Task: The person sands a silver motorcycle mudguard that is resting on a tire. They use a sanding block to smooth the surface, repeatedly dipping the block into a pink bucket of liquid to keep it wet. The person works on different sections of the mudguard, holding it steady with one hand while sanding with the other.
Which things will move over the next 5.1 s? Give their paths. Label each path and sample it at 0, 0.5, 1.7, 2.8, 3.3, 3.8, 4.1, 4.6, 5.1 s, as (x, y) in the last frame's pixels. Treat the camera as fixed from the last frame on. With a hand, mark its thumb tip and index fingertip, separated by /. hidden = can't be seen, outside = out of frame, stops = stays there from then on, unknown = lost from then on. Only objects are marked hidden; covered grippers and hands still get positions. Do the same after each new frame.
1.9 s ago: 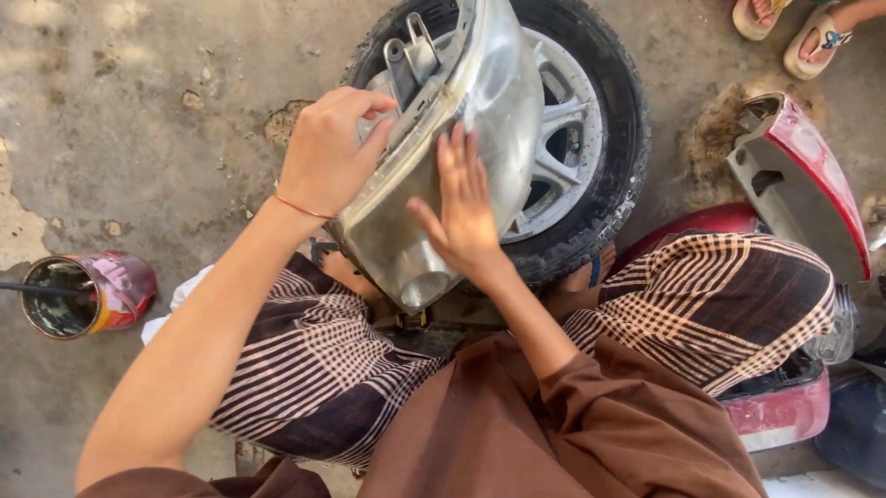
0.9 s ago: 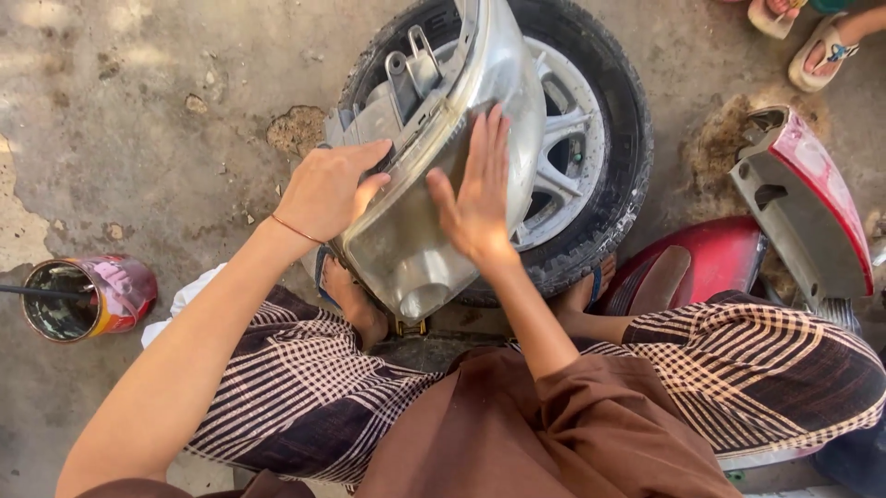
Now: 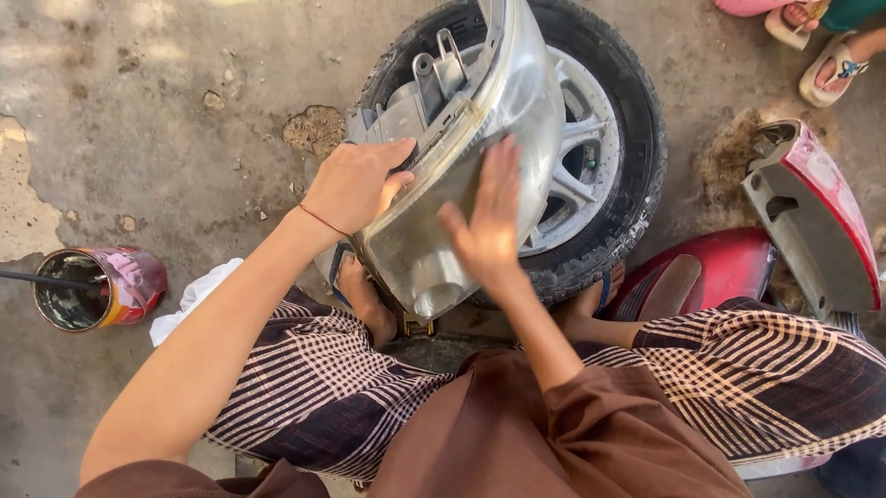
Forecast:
small dark sanding pad: (498, 149) (462, 180) (496, 134) (484, 140) (485, 134) (494, 123) (474, 152) (501, 129) (496, 125)
left hand: (409, 179)/(412, 149) (407, 180)/(411, 149) (405, 181)/(412, 152) (406, 183)/(410, 149) (406, 183)/(410, 149) (403, 181)/(410, 148) (395, 177)/(410, 154) (389, 177)/(412, 150) (402, 192)/(410, 149)
right hand: (436, 210)/(492, 143) (401, 251)/(446, 178) (441, 195)/(489, 132) (423, 205)/(472, 135) (423, 198)/(471, 129) (427, 190)/(482, 118) (418, 216)/(453, 142) (449, 184)/(495, 120) (439, 189)/(487, 126)

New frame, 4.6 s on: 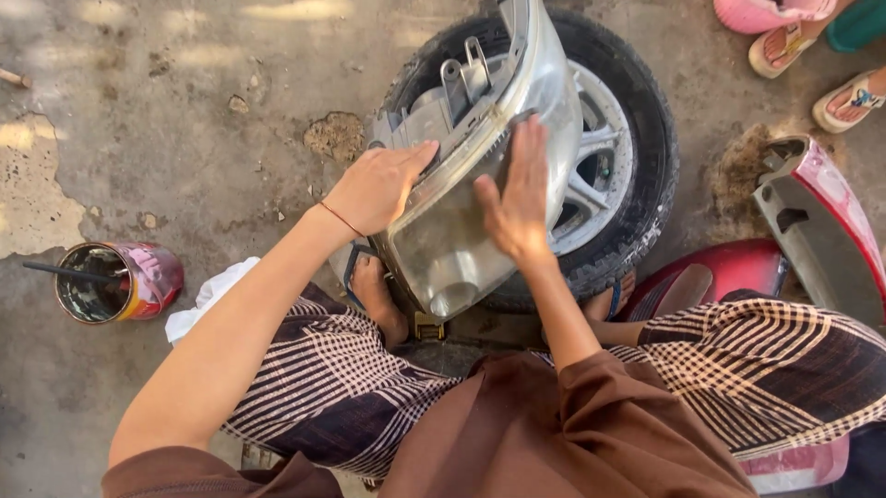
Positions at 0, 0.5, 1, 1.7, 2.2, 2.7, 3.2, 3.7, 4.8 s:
small dark sanding pad: (526, 127) (521, 124) (526, 127) (510, 147) (535, 129) (511, 136) (481, 158) (459, 195) (429, 228)
left hand: (414, 175)/(437, 149) (426, 189)/(435, 148) (426, 184)/(434, 151) stops
right hand: (475, 180)/(520, 120) (464, 185)/(512, 126) (465, 182)/(519, 125) (454, 202)/(501, 140) (479, 180)/(530, 126) (445, 200)/(497, 133) (428, 233)/(462, 156) (415, 262)/(439, 194) (398, 296)/(406, 231)

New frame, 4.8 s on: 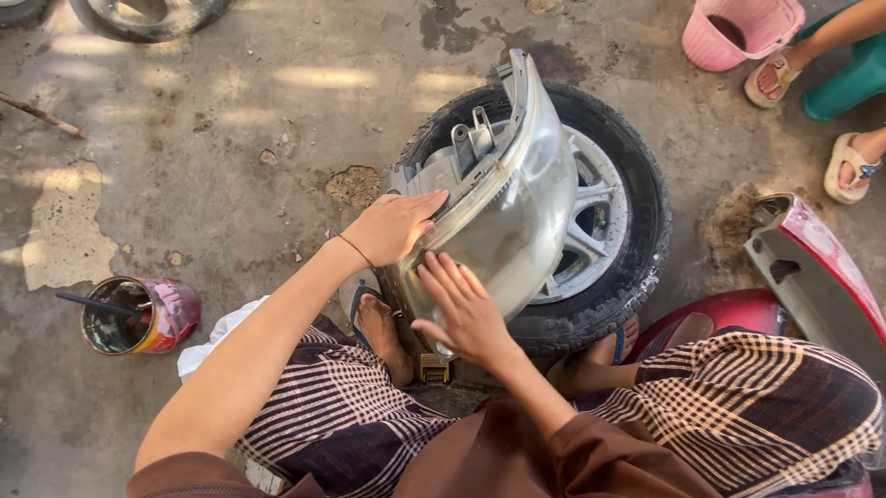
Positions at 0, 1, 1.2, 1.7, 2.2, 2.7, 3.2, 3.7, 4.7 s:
small dark sanding pad: (438, 266) (449, 246) (484, 211) (486, 207) (451, 259) (470, 232) (470, 237) (452, 248) (482, 206)
right hand: (406, 328)/(416, 267) (408, 312)/(432, 245) (441, 264)/(470, 210) (439, 256)/(471, 204) (411, 317)/(430, 256) (430, 285)/(453, 230) (429, 289)/(452, 235) (416, 309)/(436, 246) (441, 260)/(469, 203)

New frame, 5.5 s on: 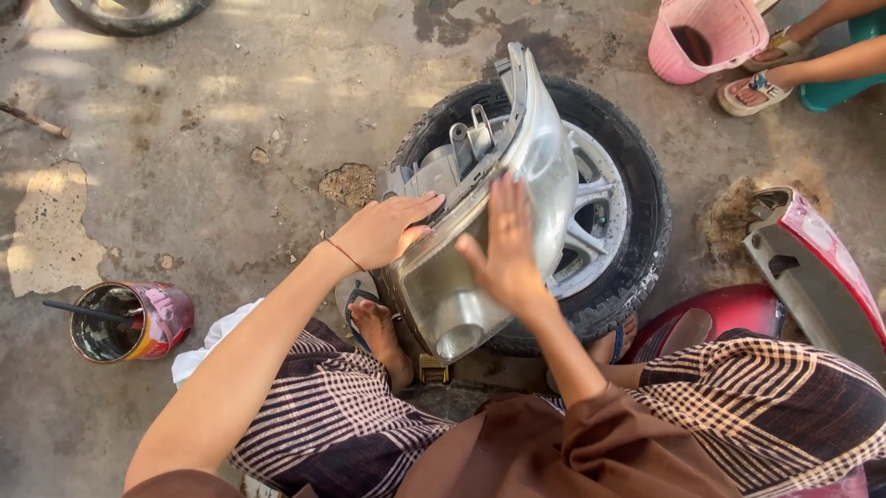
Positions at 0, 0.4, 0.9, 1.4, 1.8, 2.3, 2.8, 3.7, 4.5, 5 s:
small dark sanding pad: (505, 187) (531, 152) (519, 160) (500, 181) (513, 171) (508, 169) (500, 175) (535, 157) (494, 188) (478, 209)
right hand: (451, 239)/(492, 180) (485, 190)/(523, 142) (474, 199)/(510, 152) (452, 229)/(490, 178) (466, 211)/(507, 163) (460, 213)/(499, 163) (449, 223)/(488, 170) (496, 195)/(531, 153) (456, 234)/(484, 184) (440, 260)/(467, 206)

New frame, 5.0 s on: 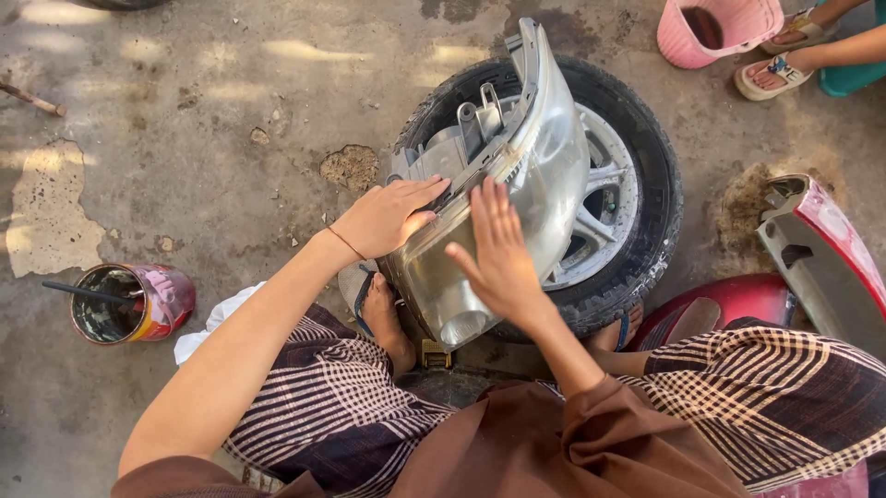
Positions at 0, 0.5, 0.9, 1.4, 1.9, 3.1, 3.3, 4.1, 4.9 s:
small dark sanding pad: (486, 194) (485, 204) (507, 188) (505, 182) (518, 174) (477, 232) (482, 219) (513, 169) (486, 217)
right hand: (445, 246)/(474, 190) (443, 256)/(473, 200) (456, 233)/(497, 185) (452, 229)/(495, 177) (466, 219)/(509, 170) (419, 286)/(462, 226) (434, 270)/(469, 216) (467, 215)/(504, 166) (440, 272)/(472, 216)

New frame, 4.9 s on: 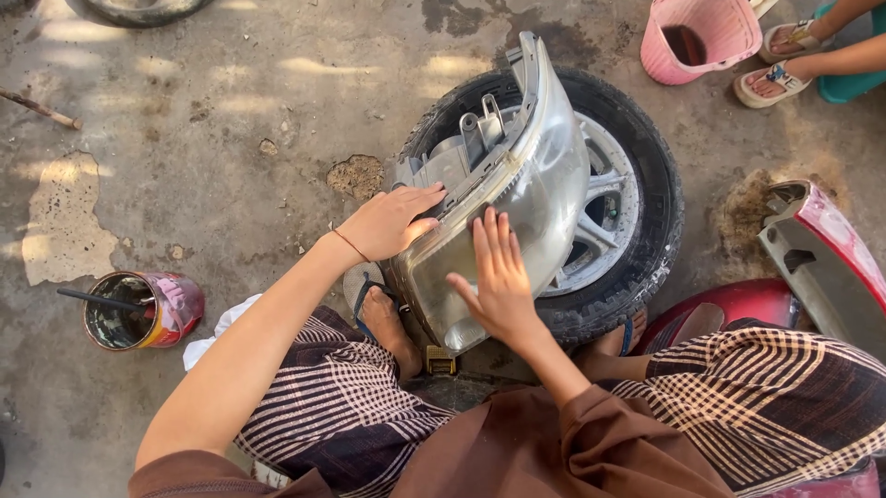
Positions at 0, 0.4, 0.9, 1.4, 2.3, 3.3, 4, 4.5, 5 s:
small dark sanding pad: (489, 221) (473, 222) (487, 202) (504, 189) (502, 183) (498, 191) (481, 209) (474, 225) (481, 233)
right hand: (444, 275)/(475, 221) (425, 280)/(456, 217) (435, 253)/(473, 196) (457, 232)/(490, 179) (461, 231)/(491, 179) (456, 238)/(489, 190) (442, 272)/(468, 209) (434, 292)/(458, 225) (435, 300)/(468, 233)

